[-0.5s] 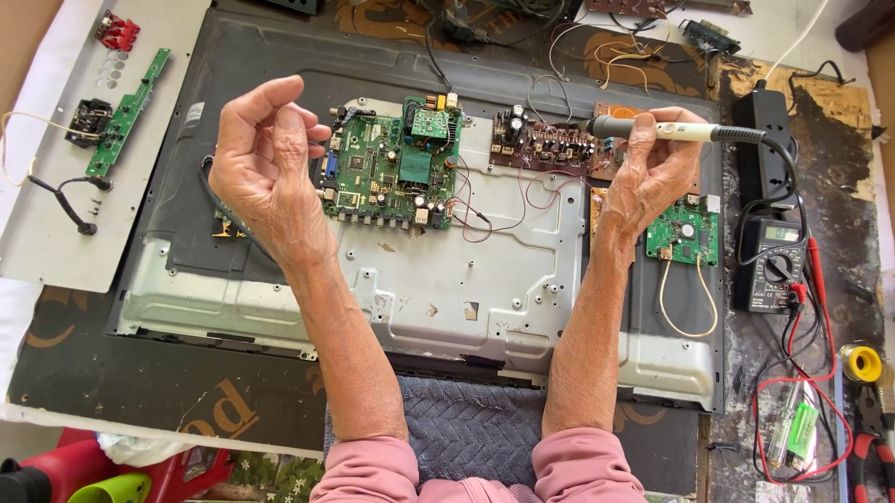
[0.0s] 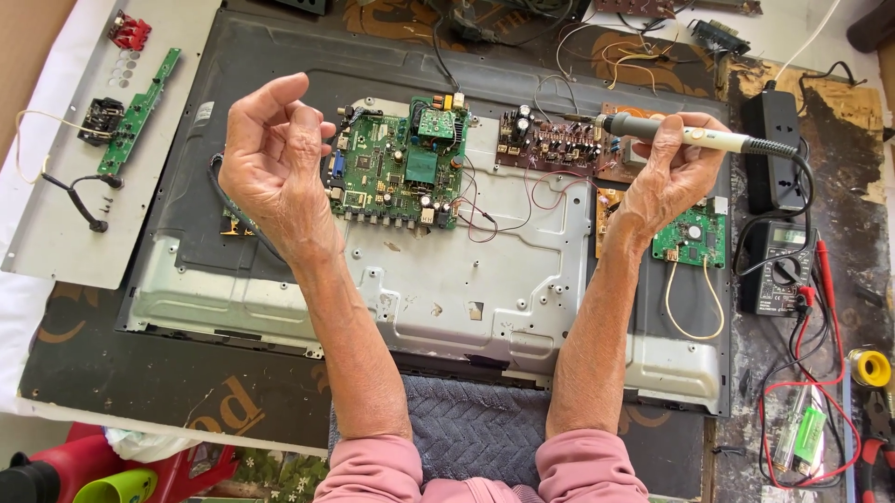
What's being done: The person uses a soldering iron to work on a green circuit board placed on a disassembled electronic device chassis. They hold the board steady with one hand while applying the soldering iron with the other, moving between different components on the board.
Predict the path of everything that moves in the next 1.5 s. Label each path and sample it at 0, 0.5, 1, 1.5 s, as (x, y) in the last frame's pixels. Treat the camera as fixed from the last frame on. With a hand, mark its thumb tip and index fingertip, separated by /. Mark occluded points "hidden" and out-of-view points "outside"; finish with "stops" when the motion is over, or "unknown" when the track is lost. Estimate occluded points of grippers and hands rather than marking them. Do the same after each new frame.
soldering iron: (691, 136) (687, 135) (672, 130) (668, 130)
left hand: (304, 108)/(302, 90) (250, 116)/(294, 149) (238, 116)/(263, 110) (243, 120)/(241, 116)

